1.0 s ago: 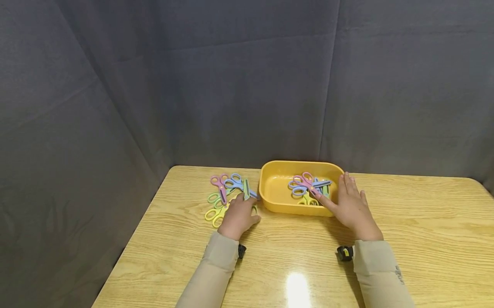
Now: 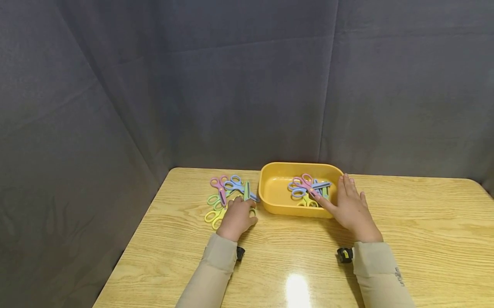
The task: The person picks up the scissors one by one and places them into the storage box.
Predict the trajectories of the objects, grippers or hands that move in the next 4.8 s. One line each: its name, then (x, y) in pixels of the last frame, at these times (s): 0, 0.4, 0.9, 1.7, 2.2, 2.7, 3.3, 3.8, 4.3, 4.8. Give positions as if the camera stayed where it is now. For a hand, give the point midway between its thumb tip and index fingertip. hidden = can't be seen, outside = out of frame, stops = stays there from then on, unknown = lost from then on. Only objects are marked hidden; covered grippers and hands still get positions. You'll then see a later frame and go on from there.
green scissors: (246, 197) (247, 196) (247, 196) (244, 190) (245, 182) (254, 180) (270, 177) (277, 176) (278, 180) (279, 182)
left hand: (257, 210) (257, 210) (257, 210) (255, 200) (257, 195) (264, 192) (279, 189) (285, 189) (287, 192) (288, 194)

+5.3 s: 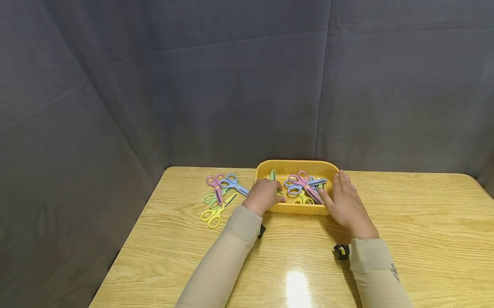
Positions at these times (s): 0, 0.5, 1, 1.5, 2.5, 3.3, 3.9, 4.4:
green scissors: (273, 179) (271, 179) (271, 180) (274, 181) (273, 193) stops
left hand: (283, 193) (282, 196) (279, 199) (277, 198) (279, 187) (260, 184) (239, 191) (227, 202)

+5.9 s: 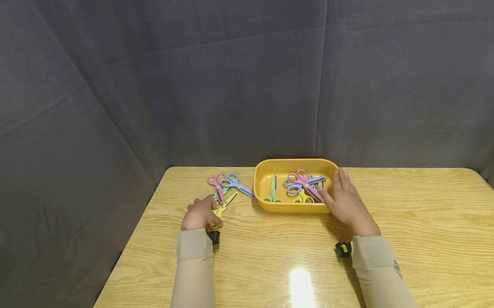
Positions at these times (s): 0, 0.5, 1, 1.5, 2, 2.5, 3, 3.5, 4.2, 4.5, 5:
yellow scissors: (219, 210) (220, 211) (222, 210) (225, 210) (229, 208) (231, 198) (232, 186) (236, 181) (245, 178) (251, 177) (262, 177)
left hand: (221, 214) (221, 216) (224, 218) (227, 217) (229, 214) (233, 203) (235, 192) (239, 186) (247, 183) (253, 182) (262, 182)

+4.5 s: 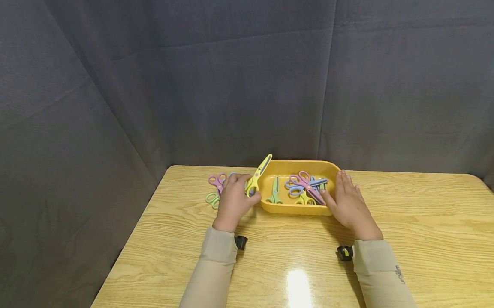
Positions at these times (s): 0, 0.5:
yellow scissors: (255, 178) (267, 179)

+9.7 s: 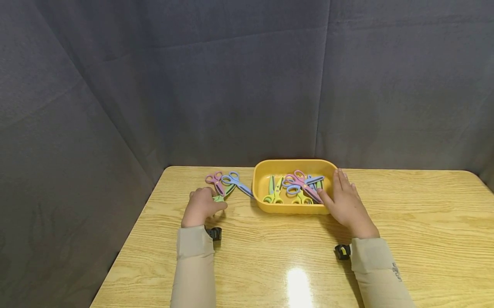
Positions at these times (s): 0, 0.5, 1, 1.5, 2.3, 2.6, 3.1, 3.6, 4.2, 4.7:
green scissors: (221, 197) (219, 196) (219, 194) (224, 182) (244, 178) (252, 178) (266, 180) (276, 185) (279, 187) (279, 187)
left hand: (223, 201) (222, 199) (224, 195) (229, 182) (245, 178) (253, 178) (266, 182) (274, 186) (277, 188) (278, 191)

